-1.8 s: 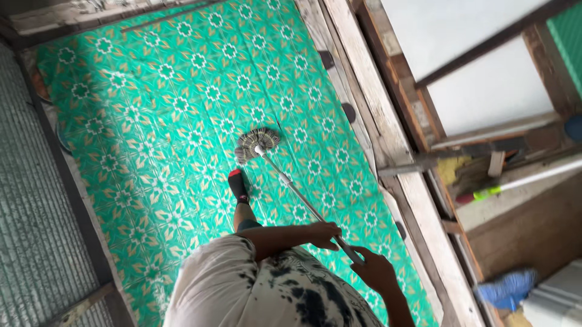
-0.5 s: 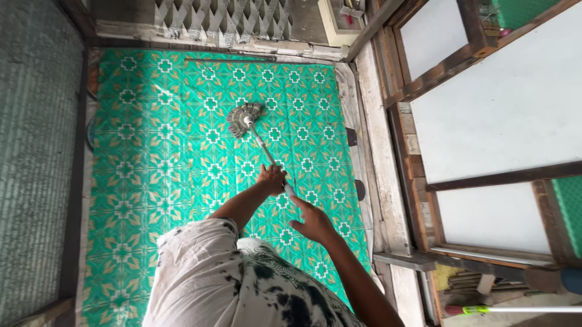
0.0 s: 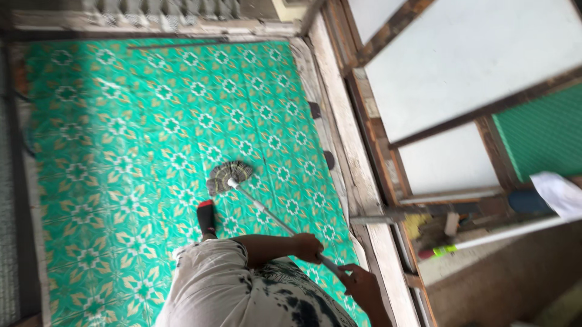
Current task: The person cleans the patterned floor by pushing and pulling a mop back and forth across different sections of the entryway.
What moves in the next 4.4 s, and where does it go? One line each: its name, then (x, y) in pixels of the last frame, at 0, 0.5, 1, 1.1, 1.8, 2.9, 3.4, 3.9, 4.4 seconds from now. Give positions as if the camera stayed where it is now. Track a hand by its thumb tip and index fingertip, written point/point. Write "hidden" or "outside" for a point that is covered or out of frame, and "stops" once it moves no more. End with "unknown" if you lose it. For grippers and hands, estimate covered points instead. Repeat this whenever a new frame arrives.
string mop with metal handle: (261, 208) (258, 203) (212, 109) (206, 101) (256, 202) (165, 70) (194, 100) (284, 161) (267, 131)
left hand: (321, 264)/(315, 255) (309, 254)/(305, 248) (250, 150)/(243, 140) (244, 145)/(240, 133) (326, 263)/(323, 255) (212, 106)/(210, 102) (256, 141)/(254, 136) (353, 206)/(347, 203) (322, 171)/(314, 168)
right hand: (338, 274)/(340, 269) (325, 268)/(327, 259) (253, 152)/(254, 142) (247, 145)/(248, 136) (339, 261)/(337, 256) (224, 108)/(223, 98) (269, 146)/(272, 142) (369, 198)/(374, 204) (331, 163)/(333, 160)

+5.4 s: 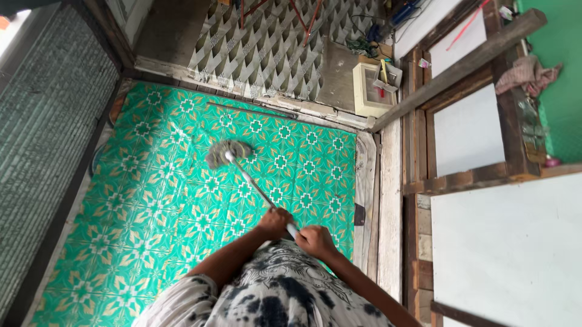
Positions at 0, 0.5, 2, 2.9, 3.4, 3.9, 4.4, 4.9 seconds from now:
string mop with metal handle: (248, 179) (233, 120) (266, 281) (272, 283) (257, 232) (269, 303) outside (289, 248)
left hand: (293, 229)/(291, 220) (271, 156)/(271, 148) outside outside (269, 271)/(278, 256) outside outside (297, 285)/(301, 278)
right hand: (297, 235)/(309, 239) (285, 171)/(285, 163) outside outside (266, 303)/(271, 288) outside outside outside

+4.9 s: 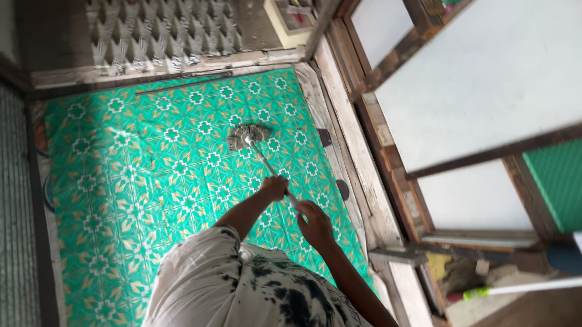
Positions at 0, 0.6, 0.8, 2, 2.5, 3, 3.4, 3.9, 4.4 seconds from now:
string mop with metal handle: (262, 159) (277, 192) (297, 233) (239, 112) (269, 152) (306, 238) (301, 292) outside outside
left hand: (285, 193)/(286, 186) (322, 235)/(318, 225) (347, 293)/(345, 277) (218, 162)/(214, 153) (255, 193)/(254, 186) (315, 271)/(315, 264) outside outside outside
right hand: (298, 216)/(297, 207) (338, 257)/(341, 245) (372, 296)/(376, 298) (269, 140)/(268, 132) (313, 189)/(312, 177) (364, 291)/(359, 276) outside/(355, 320) outside outside

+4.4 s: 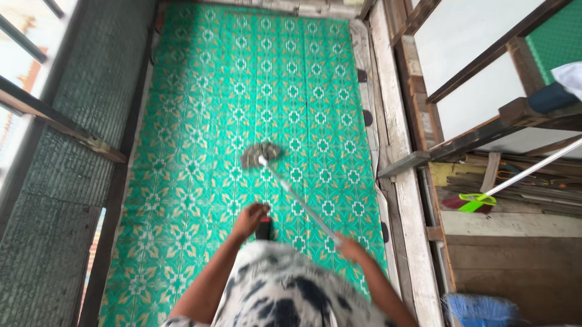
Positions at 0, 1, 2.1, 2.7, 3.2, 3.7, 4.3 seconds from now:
string mop with metal handle: (286, 186) (273, 186) (253, 46) (262, 1) outside outside outside
left hand: (266, 211)/(269, 209) (306, 246)/(309, 229) (266, 90)/(270, 81) (274, 23)/(273, 20) outside outside (315, 28)/(316, 32)
right hand: (333, 243)/(334, 226) (311, 251)/(314, 238) (260, 81)/(261, 76) unknown

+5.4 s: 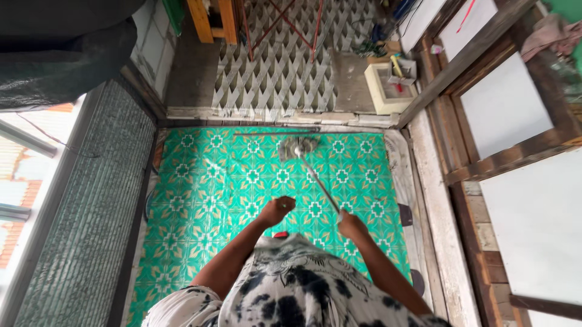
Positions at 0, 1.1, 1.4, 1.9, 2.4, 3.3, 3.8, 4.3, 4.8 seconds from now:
string mop with metal handle: (312, 173) (338, 236) (348, 248) (334, 207) (344, 183) (384, 179) (284, 154) (257, 140) (276, 137)
left hand: (293, 205)/(293, 201) (332, 274)/(332, 269) (341, 285)/(340, 280) (333, 265)/(333, 261) (382, 234)/(383, 219) (429, 200)/(423, 196) (317, 164)/(303, 155) (281, 146)/(271, 142) (322, 139)/(311, 138)
right hand: (339, 219)/(340, 212) (386, 310)/(387, 304) outside (374, 279)/(365, 269) (413, 248)/(406, 238) (477, 195)/(469, 193) (348, 156)/(336, 151) (299, 125)/(290, 126) (348, 125)/(337, 124)

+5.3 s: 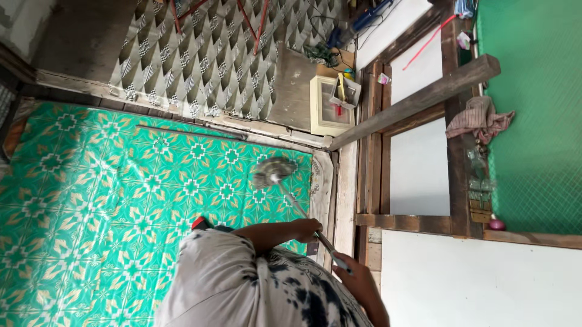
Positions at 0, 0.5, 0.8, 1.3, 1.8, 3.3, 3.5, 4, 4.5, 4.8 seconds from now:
string mop with metal handle: (292, 199) (238, 179) (119, 149) (18, 130) (80, 140) (59, 174) outside (52, 242) outside outside
left hand: (320, 243)/(322, 232) (281, 205)/(280, 196) (177, 176)/(161, 156) (41, 241)/(15, 237) (132, 187)/(130, 182) (129, 255)/(116, 245) (66, 306)/(59, 303) (122, 286)/(121, 279) outside/(206, 326) outside
right hand: (333, 264)/(334, 251) (297, 220)/(292, 209) (207, 164)/(199, 158) (110, 145)/(99, 135) (178, 160)/(164, 152) (145, 177)/(149, 167) (78, 206)/(84, 196) (172, 258)/(159, 237) outside outside

